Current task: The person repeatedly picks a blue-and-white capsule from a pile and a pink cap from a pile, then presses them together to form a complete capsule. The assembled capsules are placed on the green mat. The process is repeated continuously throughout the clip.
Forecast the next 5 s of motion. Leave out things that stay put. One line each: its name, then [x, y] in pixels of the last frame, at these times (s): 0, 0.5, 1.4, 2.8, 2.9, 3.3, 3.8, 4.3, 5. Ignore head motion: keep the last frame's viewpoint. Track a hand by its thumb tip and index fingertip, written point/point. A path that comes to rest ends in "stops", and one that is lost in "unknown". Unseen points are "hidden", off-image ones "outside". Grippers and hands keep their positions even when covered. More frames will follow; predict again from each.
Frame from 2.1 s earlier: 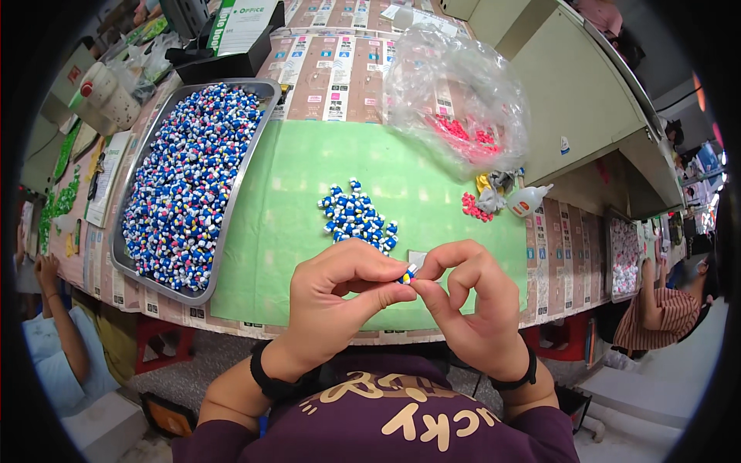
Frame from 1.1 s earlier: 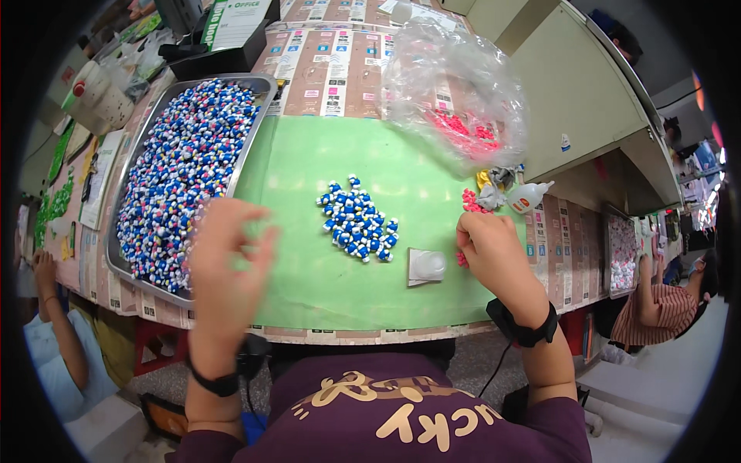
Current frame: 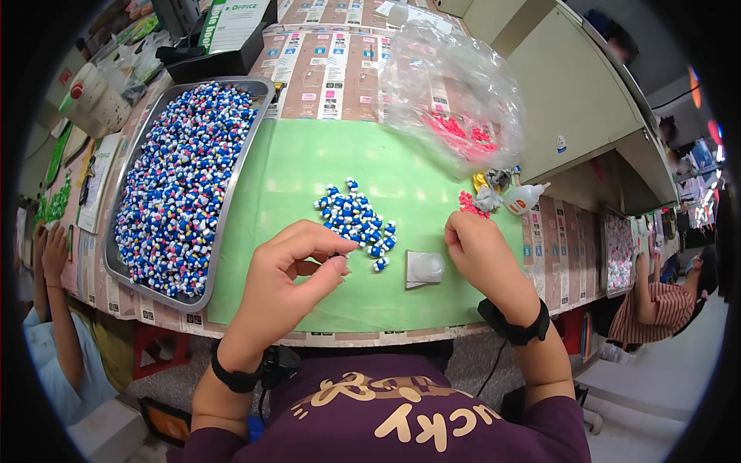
blue-and-white capsule figure: [344, 262] hidden hidden [378, 278] [378, 273] [385, 277] [417, 309] [190, 234] hidden
small pink cap: hidden hidden hidden hidden [436, 263] [399, 286] [421, 313] hidden hidden
left hand: [340, 262]/[354, 248] [421, 296]/[431, 293] [373, 284]/[387, 262] [369, 282]/[379, 261] [375, 282]/[382, 261] [388, 296]/[383, 265] [413, 327]/[414, 312] [195, 238]/[188, 232] [373, 276]/[380, 262]
right hand: [452, 238]/[455, 236] [433, 292]/[457, 296] [459, 264]/[458, 261] [459, 255]/[461, 255] [449, 264]/[469, 265] [412, 288]/[452, 296] [424, 305]/[471, 293] [479, 252]/[484, 252] [459, 248]/[455, 249]

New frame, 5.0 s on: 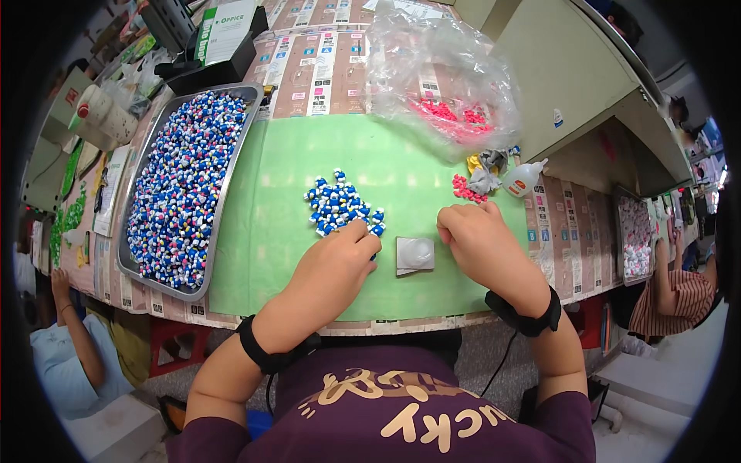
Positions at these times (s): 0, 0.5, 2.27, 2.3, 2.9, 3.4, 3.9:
blue-and-white capsule figure: hidden hidden [386, 270] [386, 270] [274, 248] hidden hidden
left hand: [368, 265]/[374, 251] [389, 289]/[403, 275] [378, 289]/[369, 268] [378, 290]/[370, 272] [265, 255]/[255, 254] [317, 240]/[310, 226] [336, 255]/[329, 243]
right hand: [458, 235]/[452, 236] [408, 284]/[436, 292] [394, 279]/[426, 296] [394, 279]/[425, 296] [417, 261]/[454, 235] [480, 256]/[482, 253] [464, 257]/[462, 256]

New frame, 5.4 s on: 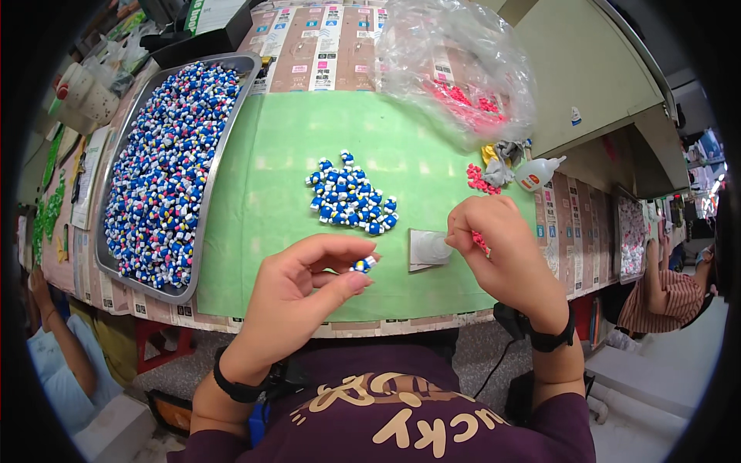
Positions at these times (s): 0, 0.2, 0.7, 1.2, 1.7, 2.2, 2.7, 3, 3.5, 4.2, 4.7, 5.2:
blue-and-white capsule figure: [365, 264] [356, 265] [403, 266] [419, 278] [151, 208] hidden hidden hidden hidden hidden hidden hidden
blue-and-white capsule figure: hidden hidden hidden hidden hidden hidden hidden [292, 240] hidden hidden [351, 259] [405, 257]
small pink cap: hidden hidden hidden hidden hidden hidden hidden hidden hidden [443, 290] [435, 281] [425, 270]
left hand: [361, 279]/[371, 252] [353, 281]/[362, 251] [396, 286]/[390, 261] [407, 300]/[407, 287] [165, 217]/[152, 204] [363, 215]/[358, 159] [299, 244]/[297, 196] [307, 252]/[301, 233] [320, 259]/[329, 230] [422, 296]/[429, 288] [351, 275]/[354, 244] [399, 281]/[386, 253]
right hand: [466, 241]/[470, 240] [463, 238]/[464, 236] [446, 275]/[483, 284] [421, 290]/[463, 298] [508, 230]/[542, 231] [518, 255]/[535, 255] [479, 239]/[480, 238] [476, 238]/[473, 239] [476, 265]/[494, 266] [466, 298]/[471, 297] [466, 240]/[460, 240] [435, 270]/[471, 284]

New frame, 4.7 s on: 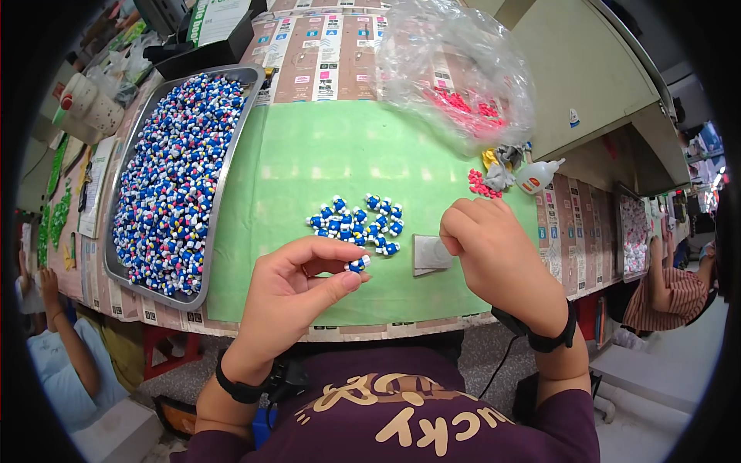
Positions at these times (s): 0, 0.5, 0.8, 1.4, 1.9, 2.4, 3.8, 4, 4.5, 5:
blue-and-white capsule figure: [358, 264] [409, 262] [421, 267] [188, 230] hidden hidden hidden hidden hidden hidden
blue-and-white capsule figure: hidden hidden hidden hidden hidden hidden [363, 259] [384, 256] [422, 267] [402, 292]
small pink cap: hidden hidden hidden hidden hidden [473, 252] hidden hidden [434, 279] [403, 300]
left hand: [357, 279]/[360, 250] [403, 284]/[390, 258] [410, 288]/[407, 275] [196, 237]/[184, 236] [303, 257]/[306, 238] [323, 262]/[338, 241] [356, 272]/[365, 247] [374, 276]/[373, 247] [411, 288]/[410, 258] [390, 306]/[387, 297]
right hand: [468, 243]/[462, 244] [438, 274]/[471, 286] [433, 281]/[460, 291] [495, 221]/[499, 215] [485, 232]/[483, 230] [481, 261]/[494, 260] [473, 239]/[459, 239] [474, 240]/[467, 239] [441, 280]/[477, 292] [423, 287]/[454, 273]

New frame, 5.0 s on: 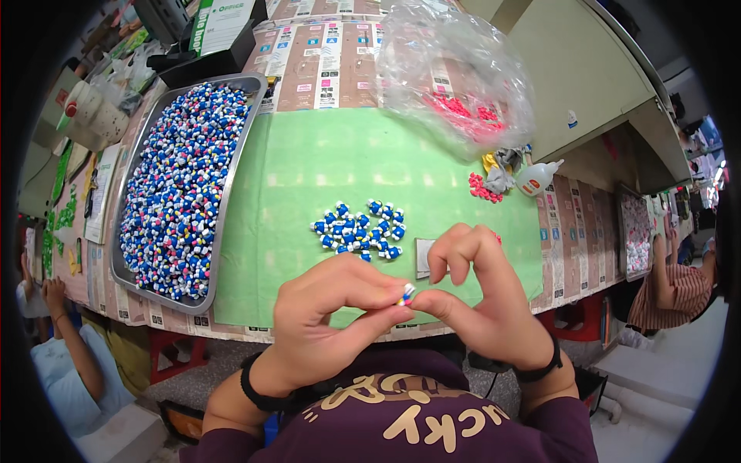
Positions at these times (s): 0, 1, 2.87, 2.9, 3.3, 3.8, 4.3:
blue-and-white capsule figure: hidden [320, 226] hidden hidden [361, 256] [391, 264] [413, 275]
small pink cap: hidden hidden hidden hidden hidden [446, 262] [416, 281]
left hand: [395, 307]/[392, 298] [317, 236]/[324, 219] [381, 276]/[399, 258] [374, 275]/[392, 255] [352, 275]/[358, 241] [383, 284]/[384, 252] [406, 295]/[409, 278]
right hand: [426, 289]/[456, 275] [479, 238]/[479, 240] [477, 256]/[491, 263] [480, 253]/[484, 258] [471, 247]/[464, 250] [452, 269]/[475, 274] [420, 287]/[449, 299]

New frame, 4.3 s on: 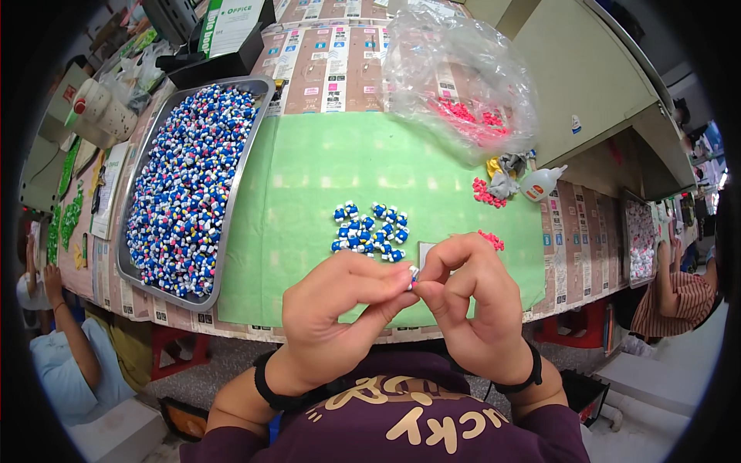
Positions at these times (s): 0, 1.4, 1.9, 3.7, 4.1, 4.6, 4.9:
blue-and-white capsule figure: [412, 278] [238, 285] hidden hidden hidden hidden hidden
blue-and-white capsule figure: hidden hidden hidden hidden [393, 286] [393, 281] [406, 275]
small pink cap: hidden hidden hidden hidden hidden [449, 249] [422, 286]
left hand: [405, 297]/[407, 281] [336, 283]/[333, 273] [262, 298]/[251, 284] [419, 316]/[426, 313] [387, 297]/[397, 271] [385, 295]/[386, 270] [400, 296]/[394, 270]
right hand: [419, 290]/[447, 302] [482, 246]/[476, 246] [484, 246]/[481, 244] [451, 322]/[460, 324] [471, 250]/[471, 251] [465, 255]/[477, 258] [428, 292]/[461, 307]

